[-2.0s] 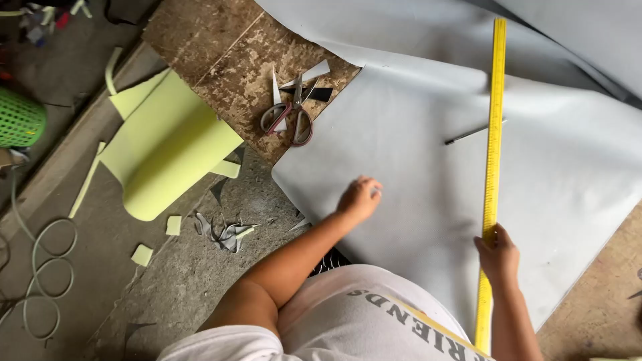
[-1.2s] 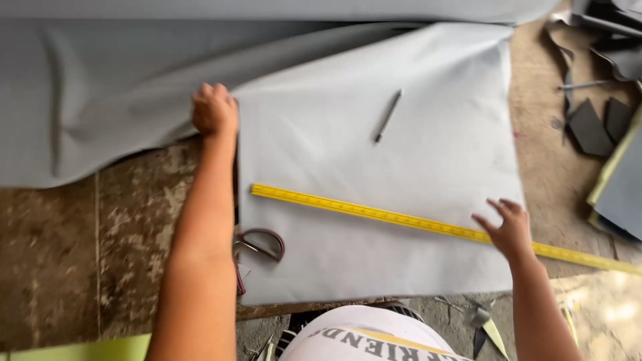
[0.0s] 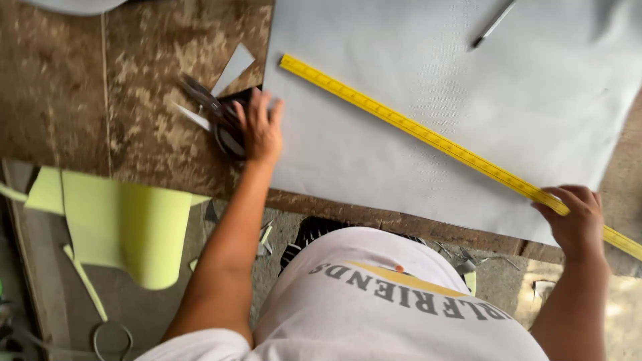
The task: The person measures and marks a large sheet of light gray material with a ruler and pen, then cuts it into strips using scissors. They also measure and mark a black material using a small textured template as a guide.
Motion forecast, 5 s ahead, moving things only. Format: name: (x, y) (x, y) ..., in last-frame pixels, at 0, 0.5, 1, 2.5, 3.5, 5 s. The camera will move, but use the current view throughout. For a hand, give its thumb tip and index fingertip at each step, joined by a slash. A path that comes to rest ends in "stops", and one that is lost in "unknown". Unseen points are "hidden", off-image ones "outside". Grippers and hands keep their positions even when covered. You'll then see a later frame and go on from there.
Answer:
long yellow ruler: (466, 157) (453, 189) (452, 187) (483, 189) (496, 189) (502, 89)
ballpoint pen: (497, 22) (497, 22) (497, 22) (527, 44) (614, 217) (636, 126)
maroon-handled scissors: (219, 112) (180, 119) stops
left hand: (273, 112)/(280, 101) (258, 145)/(260, 138) (266, 149)/(241, 133) (286, 145)/(261, 137) (282, 150)/(258, 141) (277, 44)/(261, 26)
right hand: (534, 203)/(543, 189) (545, 228)/(550, 210) (539, 220)/(545, 204) (533, 58)/(540, 51) (566, 200)/(561, 194) (595, 114)/(611, 99)

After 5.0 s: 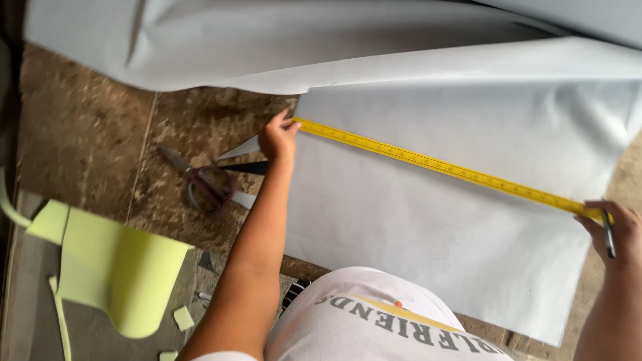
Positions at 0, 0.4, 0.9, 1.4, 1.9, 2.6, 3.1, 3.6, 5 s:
long yellow ruler: (492, 182) (541, 189) (535, 194) (546, 206) outside outside (493, 338) (493, 328) (496, 310)
ballpoint pen: (608, 233) (641, 201) (615, 195) (556, 222) outside outside outside outside (547, 307)
left hand: (299, 124)/(288, 109) (299, 122)/(285, 105) (298, 123)/(286, 110) (311, 123)/(301, 117) (498, 242)/(512, 215) (502, 290)/(516, 260) (504, 298)/(522, 265) (500, 302)/(520, 260) (493, 298)/(512, 261)
right hand: (574, 215)/(587, 204) (612, 191)/(614, 187) (585, 191)/(582, 188) (543, 223)/(556, 206) outside outside (480, 355)/outside (483, 347)/(485, 357) (539, 280)/(537, 280)

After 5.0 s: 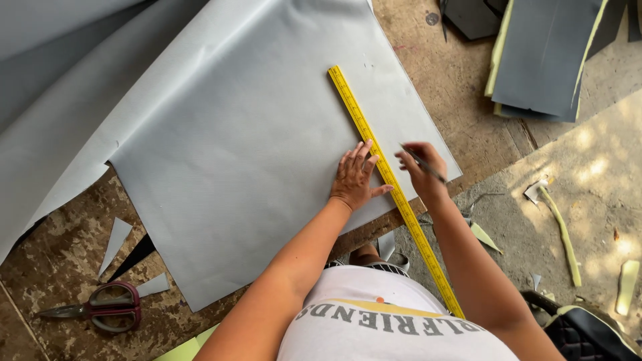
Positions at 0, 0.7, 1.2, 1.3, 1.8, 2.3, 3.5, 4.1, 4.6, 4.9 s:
long yellow ruler: (399, 199) (395, 187) (391, 177) (392, 179) (409, 179) (418, 184) (389, 218) (289, 272) (276, 285) (268, 279)
ballpoint pen: (424, 165) (399, 125) (356, 48) (361, 44) (449, 236) (467, 231) (436, 271) (325, 340) (318, 337) (325, 312)
left hand: (392, 192)/(378, 155) (393, 189)/(377, 158) (394, 189)/(377, 156) (394, 189)/(377, 156) (406, 175)/(390, 136) (411, 169)/(393, 130) (371, 191)/(352, 155) (242, 236)/(218, 206) (248, 237)/(228, 203) (250, 238)/(229, 203)
right hand: (400, 152)/(402, 154) (382, 122)/(383, 125) (343, 51)/(341, 55) (352, 46)/(352, 49) (427, 243)/(440, 230) (454, 219)/(450, 209) (421, 259)/(425, 268) (305, 320)/(317, 323) (297, 321)/(309, 325) (319, 303)/(320, 293)

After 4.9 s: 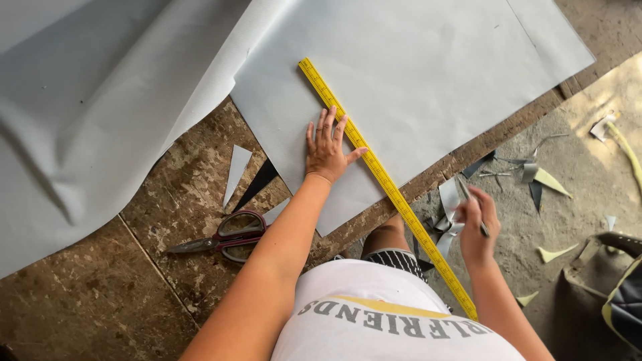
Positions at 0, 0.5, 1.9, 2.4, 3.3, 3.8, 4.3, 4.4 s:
long yellow ruler: (393, 193) (380, 180) (392, 186) (463, 104) (464, 59) (451, 63) (447, 67) (420, 86)
ballpoint pen: (473, 208) (376, 116) (477, 260) (564, 92) outside outside (404, 48) (360, 94)
left hand: (369, 153)/(345, 117) (368, 153)/(338, 117) (362, 144)/(347, 117) (349, 144)/(334, 120) (355, 134)/(325, 150) (353, 130)/(321, 146) (360, 128)/(326, 145) (360, 128)/(325, 145)
right hand: (466, 199)/(462, 192) (363, 112)/(363, 117) (455, 283)/(464, 267) (537, 111)/(525, 109) outside (568, 0)/outside (405, 58)/(391, 54) (360, 100)/(352, 102)

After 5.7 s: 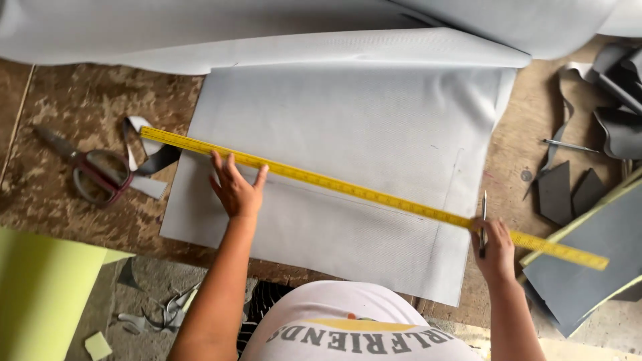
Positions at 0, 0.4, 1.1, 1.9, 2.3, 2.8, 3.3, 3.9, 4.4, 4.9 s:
long yellow ruler: (376, 197) (396, 154) (388, 141) (368, 123) (380, 129) (379, 136) (390, 252) (552, 184) (599, 200) (588, 302)
ballpoint pen: (483, 225) (492, 179) (492, 168) (259, 81) (436, 138) (461, 148) (484, 310) (520, 304) (580, 211) (542, 192)
maroon-handled scissors: (88, 168) (88, 168) (88, 168) (88, 168) (88, 168) (88, 168) (84, 168) (98, 188) (360, 230) (451, 261)
left hand: (264, 166)/(230, 154) (280, 122)/(242, 106) (282, 117)/(244, 103) (284, 116)/(246, 100) (281, 121)/(246, 101) (262, 114)/(228, 98) (125, 163)/(112, 167) (134, 200)/(104, 200) (365, 267)/(350, 248) (436, 302)/(438, 288)
right hand: (474, 229)/(473, 225) (479, 186)/(481, 177) (477, 175)/(480, 165) (251, 72)/(247, 81) (425, 132)/(418, 136) (447, 169)/(453, 154) (454, 316)/(469, 316) (500, 286)/(511, 295) (568, 224)/(574, 199) (443, 281)/(451, 242)

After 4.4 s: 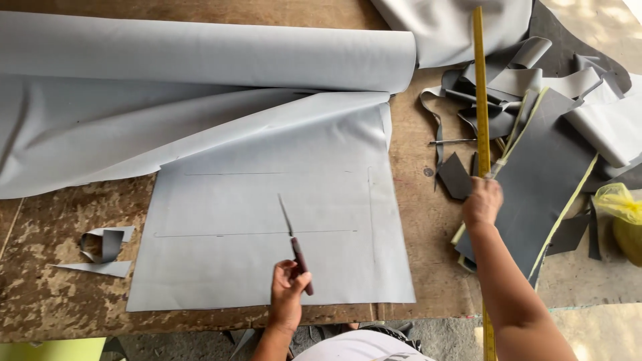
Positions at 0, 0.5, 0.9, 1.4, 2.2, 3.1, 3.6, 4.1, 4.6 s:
long yellow ruler: (485, 170) (450, 237) stops
ballpoint pen: (480, 185) (443, 179) stops
maroon-handled scissors: (296, 247) (373, 248) (393, 327) (384, 350) (387, 341) (383, 320) (388, 309) (386, 289) (382, 266)
left hand: (306, 276)/(292, 265) (375, 289)/(370, 275) (355, 306)/(357, 301) (366, 303)/(367, 288) (369, 305)/(371, 306) (372, 327)/(370, 333) (369, 341)/(366, 345) (368, 346)/(366, 352) (369, 352)/(368, 351)
right hand: (476, 198)/(470, 177) (372, 266)/(373, 234) (375, 336)/(378, 329) (381, 338)/(373, 343) (376, 333)/(377, 337) (373, 311)/(373, 319) (380, 296)/(382, 305) (377, 274)/(383, 282) (371, 253)/(380, 268)

